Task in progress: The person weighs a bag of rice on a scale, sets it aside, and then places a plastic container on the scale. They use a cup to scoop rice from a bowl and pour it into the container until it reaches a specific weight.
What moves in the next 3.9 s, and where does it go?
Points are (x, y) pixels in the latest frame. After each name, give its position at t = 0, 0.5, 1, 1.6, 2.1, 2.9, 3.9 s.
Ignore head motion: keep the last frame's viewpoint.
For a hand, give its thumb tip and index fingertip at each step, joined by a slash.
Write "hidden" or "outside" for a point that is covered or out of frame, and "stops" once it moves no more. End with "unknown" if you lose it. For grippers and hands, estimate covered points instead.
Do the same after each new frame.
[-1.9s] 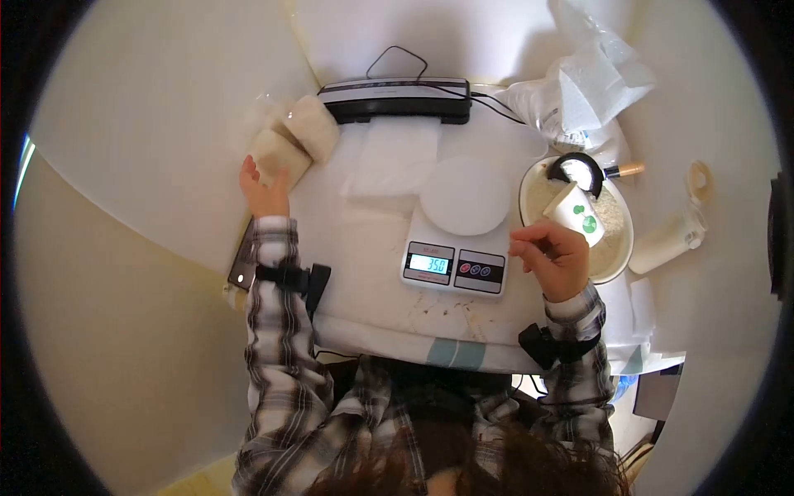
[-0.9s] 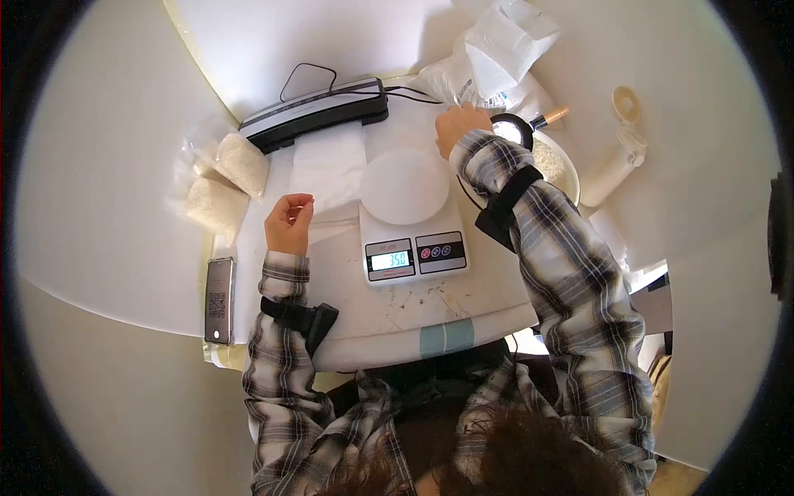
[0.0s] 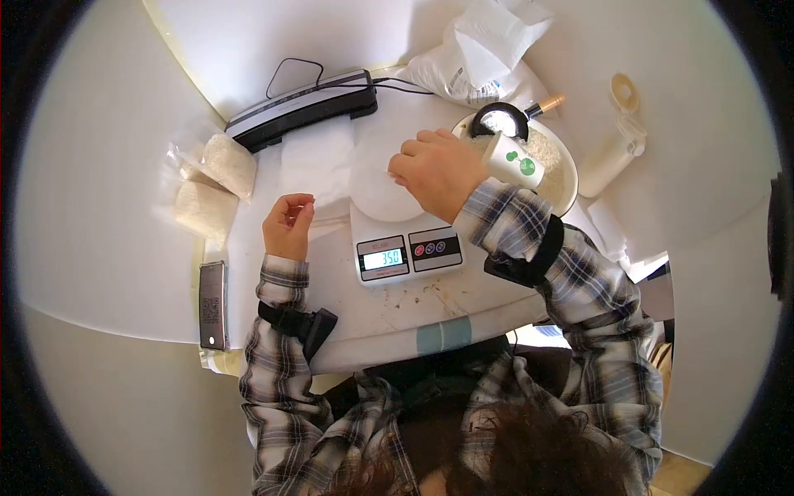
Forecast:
white paper cup with green print: (512, 162) (512, 162) (509, 157) (544, 172) (512, 170) (526, 138) (459, 112)
left hand: (308, 206)/(307, 200) (307, 205)/(308, 200) (306, 200)/(308, 194) (308, 194)/(309, 188) (308, 195)/(310, 188) (321, 201)/(324, 195) (354, 225)/(348, 224)
right hand: (400, 178)/(403, 175) (408, 184)/(394, 168) (507, 184)/(516, 140) (552, 188)/(539, 151) (519, 190)/(513, 151) (525, 162)/(541, 125) (469, 148)/(475, 89)

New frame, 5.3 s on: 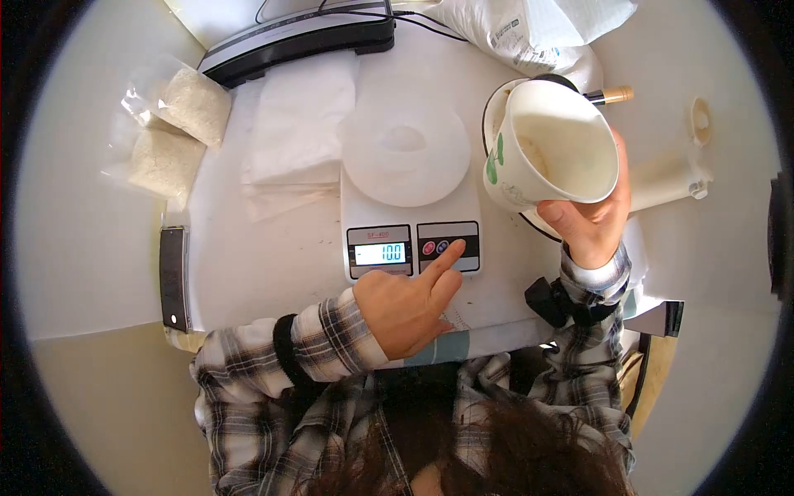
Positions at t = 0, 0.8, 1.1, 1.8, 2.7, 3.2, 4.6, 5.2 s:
white paper cup with green print: (548, 146) (512, 109) (477, 89) (464, 79) stops
left hand: (440, 322)/(439, 288) (290, 145)/(292, 152) (300, 149)/(299, 156) (335, 170)/(342, 120) (288, 150)/(286, 124) stops
right hand: (531, 203)/(581, 111) (530, 161)/(549, 68) (506, 133)/(497, 44) (501, 117)/(469, 39) (501, 107)/(455, 39) (499, 100)/(451, 41) (500, 100)/(445, 41) (501, 92)/(448, 41)

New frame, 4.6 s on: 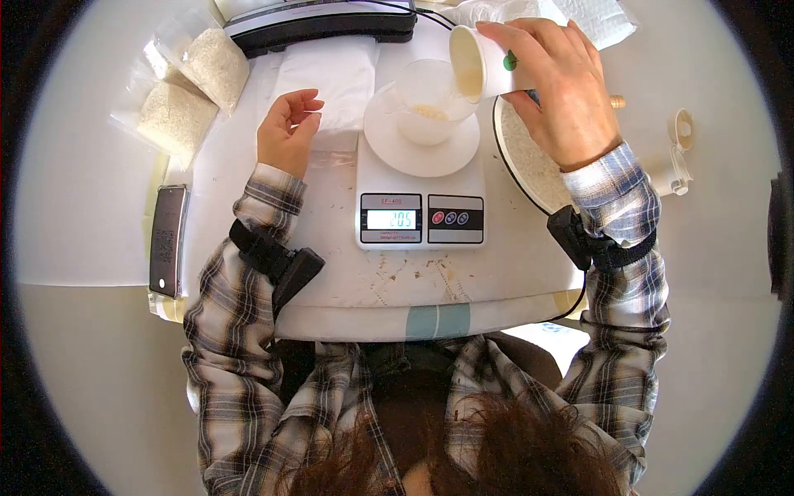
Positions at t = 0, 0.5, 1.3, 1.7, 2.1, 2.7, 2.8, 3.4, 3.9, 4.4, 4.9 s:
white paper cup with green print: (489, 62) (492, 63) (474, 68) (492, 55) (580, 127) (569, 162) (562, 160) (560, 154) (576, 143) (608, 135) (555, 109)
right hand: (519, 87)/(487, 31) (521, 80)/(491, 31) (495, 79)/(466, 42) (524, 88)/(495, 26) (578, 144)/(609, 112) (572, 182)/(577, 140) (560, 186)/(569, 139) (550, 177)/(565, 134) (571, 165)/(584, 124) (611, 161)/(607, 112) (549, 153)/(579, 88)

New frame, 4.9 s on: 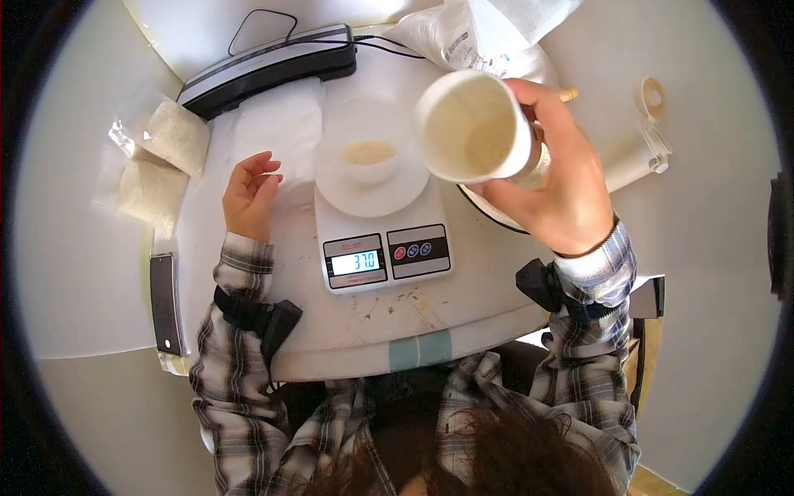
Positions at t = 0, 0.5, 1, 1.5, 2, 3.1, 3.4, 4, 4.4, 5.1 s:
white paper cup with green print: (478, 128) (418, 99) (415, 99) (411, 98) (414, 90) (418, 88) (415, 89) (409, 93) (405, 99) (384, 108)
right hand: (481, 177)/(500, 95) (448, 125)/(427, 62) (451, 123)/(423, 60) (449, 122)/(417, 61) (448, 117)/(420, 54) (450, 116)/(423, 51) (450, 116)/(422, 51) (451, 115)/(408, 54) (450, 114)/(397, 61) (417, 110)/(376, 77)

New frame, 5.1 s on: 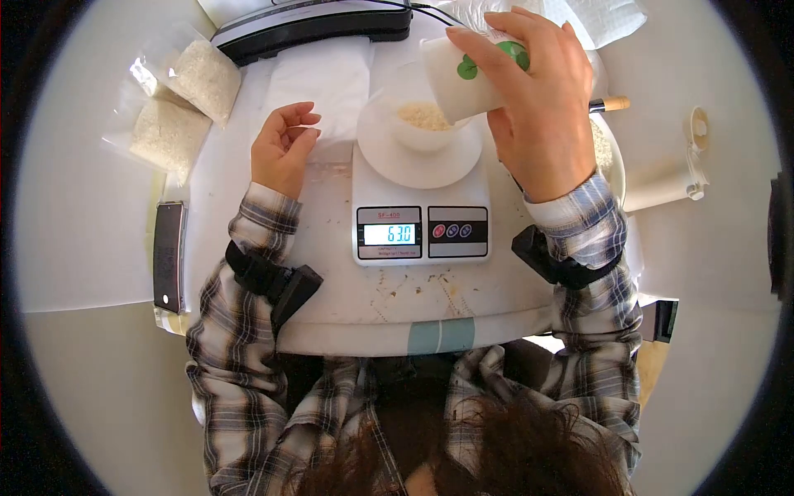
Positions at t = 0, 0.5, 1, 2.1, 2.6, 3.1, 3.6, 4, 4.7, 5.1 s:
white paper cup with green print: (466, 74) (526, 63) (603, 140) (567, 159) (562, 160) (558, 150) (583, 136) (575, 140) (511, 80) (495, 76)
right hand: (500, 85)/(466, 41) (528, 103)/(557, 37) (602, 169)/(620, 117) (569, 185)/(575, 129) (564, 177)/(566, 138) (555, 174)/(565, 131) (570, 162)/(584, 116) (560, 175)/(585, 111) (532, 127)/(535, 51) (520, 111)/(510, 36)

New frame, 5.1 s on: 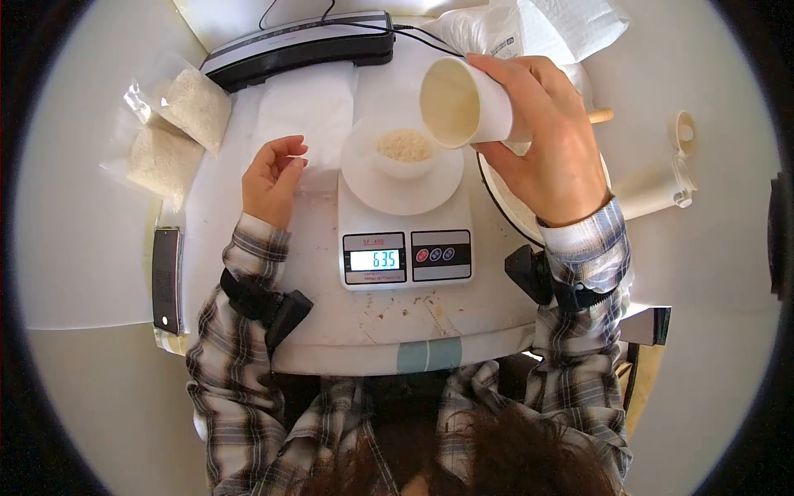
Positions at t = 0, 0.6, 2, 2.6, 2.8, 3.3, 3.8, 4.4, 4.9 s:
right hand: (497, 135)/(482, 62) (496, 129)/(469, 61) (492, 130)/(476, 58) (495, 128)/(480, 57) (495, 130)/(479, 59) (493, 126)/(477, 57) (492, 126)/(470, 58) stops

